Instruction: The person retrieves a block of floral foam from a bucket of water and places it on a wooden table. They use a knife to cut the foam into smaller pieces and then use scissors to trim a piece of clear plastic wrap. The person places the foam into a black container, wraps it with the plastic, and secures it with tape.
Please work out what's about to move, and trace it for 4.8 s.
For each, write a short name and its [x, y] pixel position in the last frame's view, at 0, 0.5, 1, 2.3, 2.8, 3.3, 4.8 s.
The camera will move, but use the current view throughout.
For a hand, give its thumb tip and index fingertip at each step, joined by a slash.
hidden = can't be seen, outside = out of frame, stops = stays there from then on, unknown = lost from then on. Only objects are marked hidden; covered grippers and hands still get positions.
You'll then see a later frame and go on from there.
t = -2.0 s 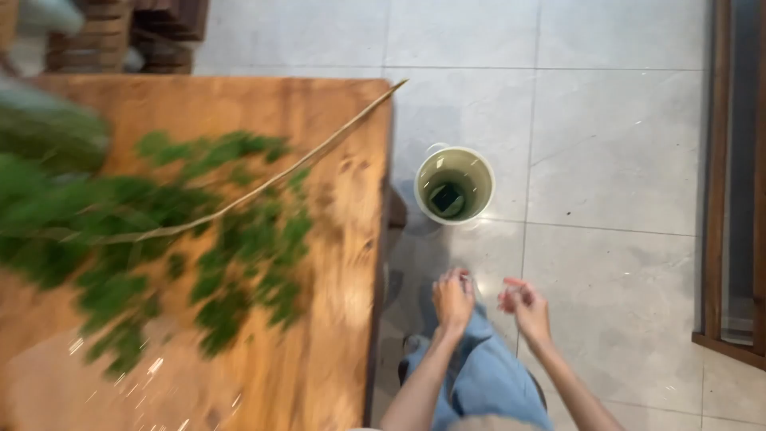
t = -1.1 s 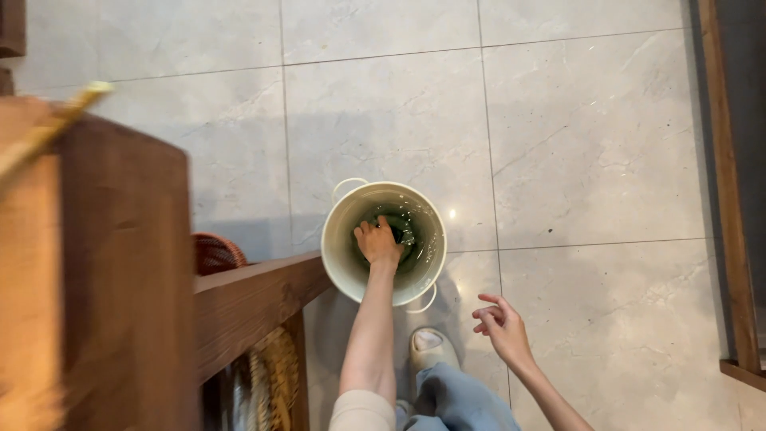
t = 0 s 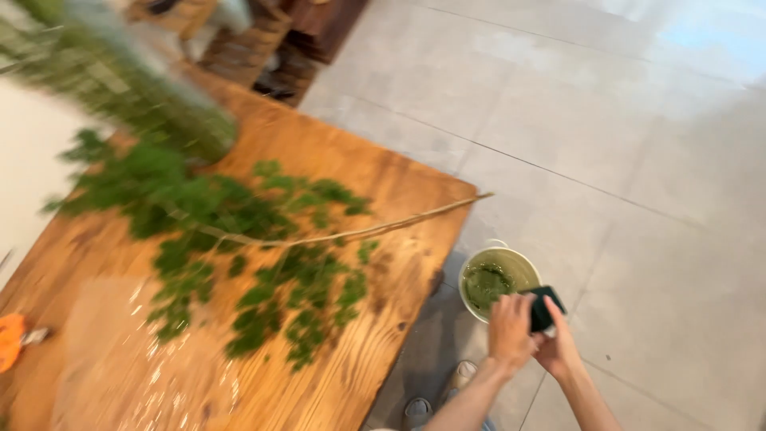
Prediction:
small dark green floral foam block: [542, 308] [534, 299] [220, 416] outside outside outside outside
large knife with wooden handle: hidden hidden outside outside outside outside [168, 420]
left hand: [540, 334]/[532, 297] [342, 373]/[319, 353] outside outside outside outside outside
right hand: [547, 299]/[538, 301] [530, 281]/[536, 293] outside/[237, 335] outside outside outside outside

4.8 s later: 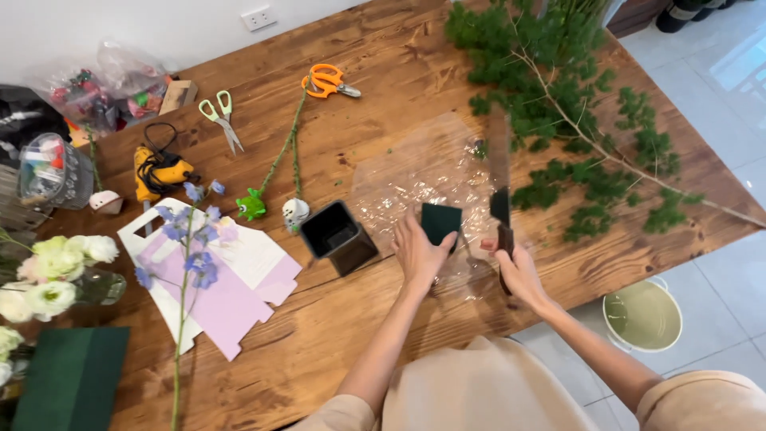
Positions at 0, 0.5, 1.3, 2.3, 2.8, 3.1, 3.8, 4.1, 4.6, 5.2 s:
small dark green floral foam block: [440, 225] [453, 224] [456, 214] [449, 214] [449, 215] [448, 216] [447, 217] [445, 224] [394, 205] [329, 219]
large knife with wooden handle: [500, 204] [484, 192] [481, 193] [493, 222] [491, 225] [488, 223] [486, 233] [495, 219] [478, 212] [479, 207]
left hand: [454, 236]/[411, 206] [450, 254]/[459, 196] [467, 243]/[436, 195] [459, 246]/[425, 206] [459, 246]/[425, 206] [459, 246]/[426, 206] [459, 242]/[425, 205] [463, 258]/[432, 202] [406, 234]/[379, 185] [331, 244]/[311, 200]
right hand: [497, 251]/[488, 248] [501, 240]/[498, 242] [497, 236]/[494, 239] [519, 233]/[523, 260] [516, 238]/[521, 265] [517, 238]/[525, 266] [511, 245]/[517, 271] [516, 227]/[521, 253] [501, 226]/[503, 250] [503, 223]/[504, 246]

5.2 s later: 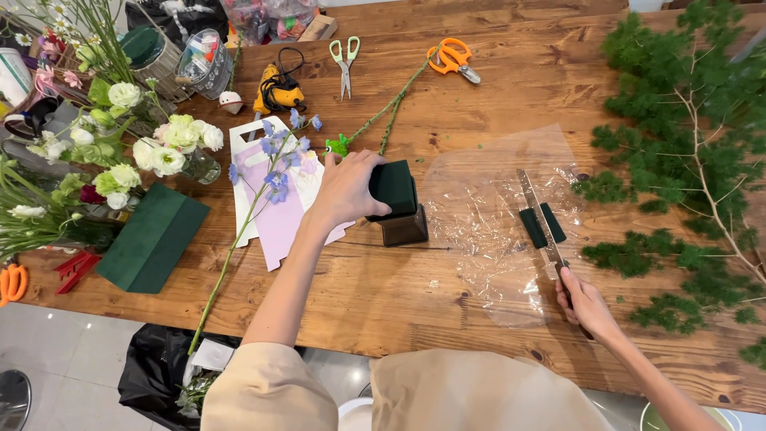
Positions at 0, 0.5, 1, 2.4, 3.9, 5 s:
small dark green floral foam block: [393, 189] [483, 197] [512, 237] [501, 240] [400, 211] [500, 240]
large knife with wooden handle: [548, 242] [548, 232] [554, 246] [547, 243] [542, 240] [547, 179]
left hand: [383, 212]/[383, 165] [479, 228]/[474, 174] [510, 262]/[501, 220] [416, 261]/[373, 249] [399, 238]/[389, 190] [499, 266]/[486, 223]
right hand: [565, 269]/[555, 292] [563, 259]/[550, 283] [567, 276]/[554, 300] [559, 271]/[549, 292] [553, 275]/[546, 297] [524, 245]/[556, 240]

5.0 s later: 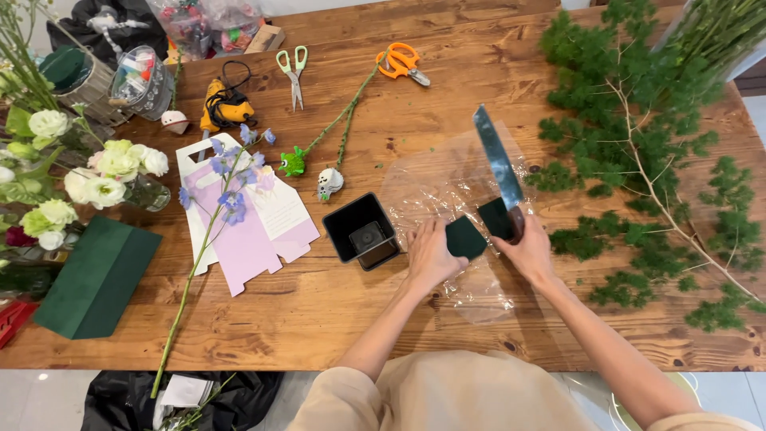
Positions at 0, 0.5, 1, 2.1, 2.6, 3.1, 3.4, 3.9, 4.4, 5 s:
small dark green floral foam block: [464, 238] [457, 222] [440, 242] [440, 242] [440, 242] [440, 242] [440, 242] [440, 242] [440, 242] [439, 263]
thin dark green floral foam slice: [496, 218] [496, 218] [496, 218] outside hidden hidden hidden hidden hidden hidden
large knife with wooden handle: [503, 174] [494, 171] [526, 181] [283, 281] [382, 184] [506, 200] [510, 183] [537, 162] [542, 169] [542, 169]
clear plastic wrap sheet: [461, 218] [461, 218] [461, 218] [461, 218] [461, 218] [461, 218] [464, 220] [461, 246] [467, 249] [462, 257]
left hand: [466, 265]/[450, 224] [463, 248]/[441, 205] [484, 221]/[474, 221] outside [312, 356]/[319, 362] [412, 298]/[409, 291] [460, 275]/[460, 283] [413, 310]/[412, 315] [411, 305]/[398, 279] [432, 285]/[416, 273]
right hand: [488, 240]/[517, 232] [493, 234]/[510, 219] [481, 223]/[507, 201] [312, 333]/[330, 325] [376, 261]/[398, 275] [505, 253]/[518, 251] [511, 227]/[521, 223] [540, 202]/[560, 196] [541, 297]/[557, 273] [509, 276]/[504, 254]

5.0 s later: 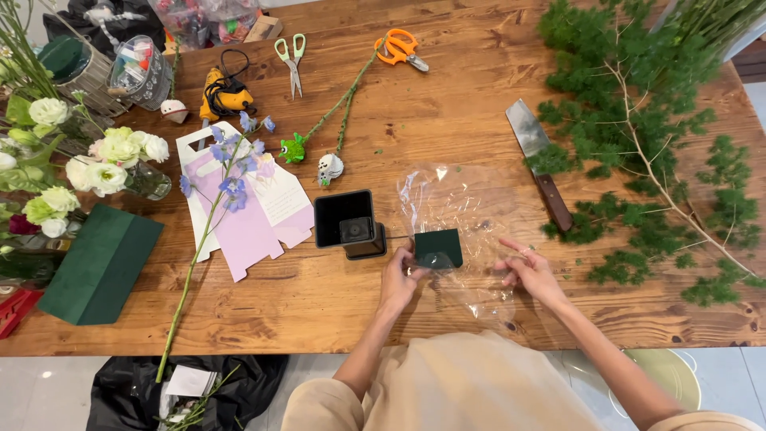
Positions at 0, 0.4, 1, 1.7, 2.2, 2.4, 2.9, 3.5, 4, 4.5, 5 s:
small dark green floral foam block: [438, 249] [442, 252] [438, 238] [441, 225] [434, 214] [434, 214] [434, 214] [434, 214] [438, 212] [448, 236] [422, 250]
orange-handled scissors: [401, 49] [401, 49] [401, 49] [401, 49] [401, 49] [400, 37] [426, 57] [468, 188] [520, 229] [480, 195] [487, 198]
clear plastic wrap sheet: [461, 245] [465, 247] [472, 229] [471, 230] [469, 221] stops
left hand: [431, 271]/[415, 260] [428, 272]/[419, 265] [435, 258]/[411, 216] [416, 191]/[430, 169] [305, 78]/[306, 74] [294, 81]/[295, 81] [321, 81]/[326, 73] [474, 200]/[477, 184] [459, 212]/[430, 198] [467, 255]/[433, 212] [432, 277]/[419, 227]
right hand: [507, 261]/[502, 240] [520, 260]/[491, 249] [476, 258]/[477, 225] [501, 226]/[486, 231] [430, 112]/[427, 109] [419, 72]/[427, 63] [451, 75]/[454, 80] [545, 156]/[507, 186] [520, 248]/[519, 221] [477, 210]/[484, 191] [480, 216]/[494, 193]

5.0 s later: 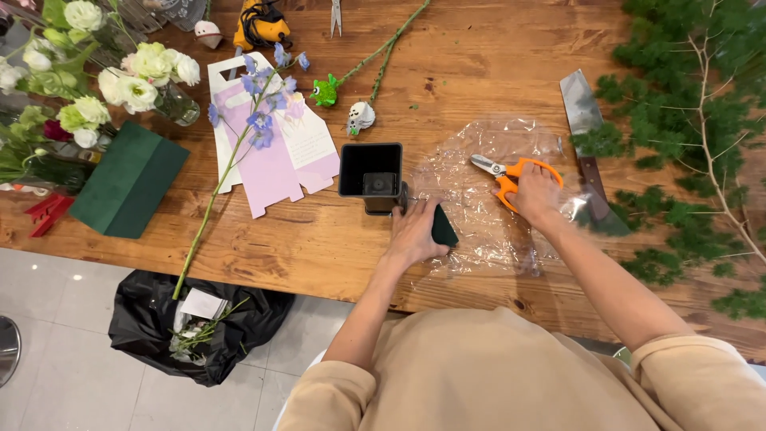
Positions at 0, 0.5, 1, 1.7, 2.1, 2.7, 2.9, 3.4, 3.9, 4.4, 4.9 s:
orange-handled scissors: [518, 181] [558, 261] [555, 320] [572, 309] [573, 302] [561, 282] [556, 276] [522, 223] [489, 178] [478, 152] [544, 167]
clear plastic wrap sheet: [497, 201] [497, 201] [497, 201] [494, 200] [496, 200] [496, 199] [505, 202] [510, 196] [510, 193] stops
left hand: [447, 255]/[441, 201] [387, 249]/[376, 236] [416, 272]/[402, 265] [519, 257]/[519, 261] [528, 264]/[529, 266] [530, 264]/[530, 267] [532, 270]/[531, 272] [540, 277]/[538, 281] [539, 272]/[539, 274] [541, 272]/[543, 277] [407, 269]/[401, 257]
right hand: [507, 198]/[526, 177] [538, 266]/[538, 270] [547, 295]/[544, 341] [563, 279]/[553, 319] [560, 283]/[561, 316] [537, 255]/[547, 293] [538, 249]/[549, 288] [509, 210]/[519, 240] [465, 170]/[484, 193] [455, 139]/[472, 166] [495, 198]/[516, 191]

